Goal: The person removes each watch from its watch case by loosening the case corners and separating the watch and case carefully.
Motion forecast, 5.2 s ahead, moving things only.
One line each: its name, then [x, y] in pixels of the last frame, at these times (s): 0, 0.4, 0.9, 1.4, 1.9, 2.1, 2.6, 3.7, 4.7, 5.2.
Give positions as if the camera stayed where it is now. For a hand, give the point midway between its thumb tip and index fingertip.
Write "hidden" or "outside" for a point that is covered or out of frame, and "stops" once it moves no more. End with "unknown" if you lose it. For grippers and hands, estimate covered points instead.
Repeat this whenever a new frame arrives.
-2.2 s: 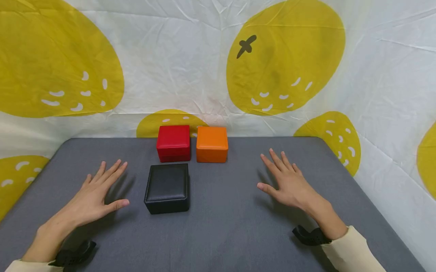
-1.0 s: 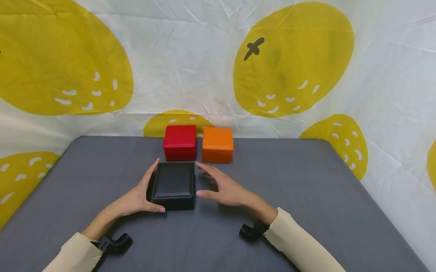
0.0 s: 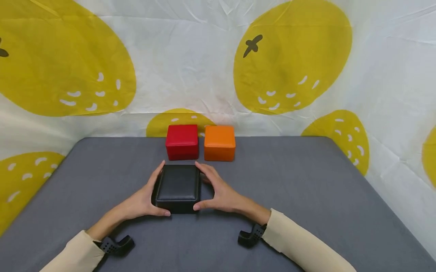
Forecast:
right hand: [198, 184] [198, 188] [198, 188] [199, 192] [199, 196] [198, 196] [198, 194] [199, 188] [200, 187] [202, 180]

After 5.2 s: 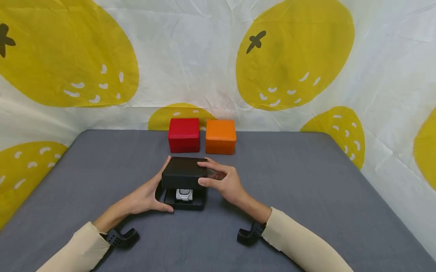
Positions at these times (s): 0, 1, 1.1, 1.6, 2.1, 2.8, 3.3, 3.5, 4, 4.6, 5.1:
black watch case: [185, 184] [185, 184] [185, 184] [183, 185] [184, 183] [184, 182] [185, 179] [185, 177] stops
right hand: [203, 173] [204, 167] [204, 167] [202, 172] [204, 162] [203, 167] [206, 157] [207, 151] [208, 144] [211, 154] [210, 196]

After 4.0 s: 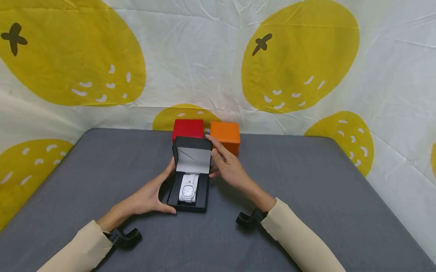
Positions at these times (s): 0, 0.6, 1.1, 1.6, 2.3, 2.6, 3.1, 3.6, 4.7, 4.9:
left hand: [179, 185] [177, 184] [184, 187] [190, 188] [192, 188] [191, 189] [191, 188] stops
right hand: [213, 144] [215, 154] [213, 197] [210, 208] unknown

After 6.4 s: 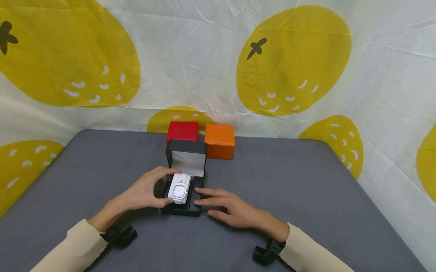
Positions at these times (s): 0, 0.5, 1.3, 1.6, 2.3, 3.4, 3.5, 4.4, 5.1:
white wristwatch: [179, 191] [184, 187] [207, 188] [213, 190] [230, 192] [232, 197] [233, 197] stops
white watch cushion: [179, 189] [184, 184] [206, 186] [210, 186] [227, 187] [229, 192] stops
left hand: [180, 187] [185, 183] [207, 185] [211, 186] [227, 189] [229, 193] stops
right hand: [206, 209] [215, 194] [220, 187] [224, 186] [232, 187] [231, 193] stops

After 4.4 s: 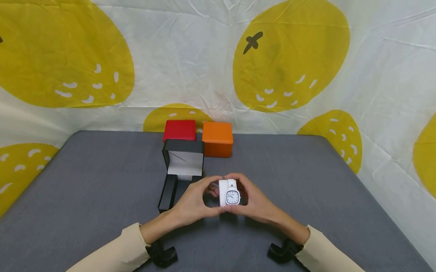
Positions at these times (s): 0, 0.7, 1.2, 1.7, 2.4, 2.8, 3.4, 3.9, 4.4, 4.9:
white wristwatch: [232, 196] [234, 196] [234, 194] [236, 197] [242, 190] [258, 183] [268, 185] [268, 188] stops
white watch cushion: [227, 193] [226, 192] [225, 192] [225, 193] [225, 189] [230, 193] [244, 197] stops
left hand: [227, 195] [227, 194] [226, 194] [226, 194] [223, 189] [229, 194] [243, 197] [247, 196] stops
right hand: [229, 193] [230, 192] [231, 191] [232, 192] [238, 185] [255, 180] [264, 180] [265, 183] stops

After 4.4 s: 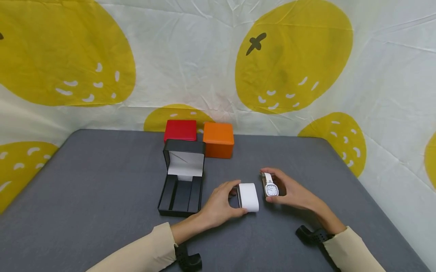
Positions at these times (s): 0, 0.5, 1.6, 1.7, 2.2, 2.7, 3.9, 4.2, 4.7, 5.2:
white watch cushion: [248, 197] [247, 196] [232, 191] [230, 190] [217, 187] [201, 183] [190, 181] [186, 180] [180, 184] [183, 185]
left hand: [248, 196] [247, 195] [232, 190] [230, 190] [217, 187] [200, 184] [188, 182] [185, 182] [180, 184] [182, 185]
right hand: [269, 185] [269, 186] [269, 190] [270, 189] [270, 189] [270, 189] [265, 183] [255, 185] [234, 193] [222, 196]

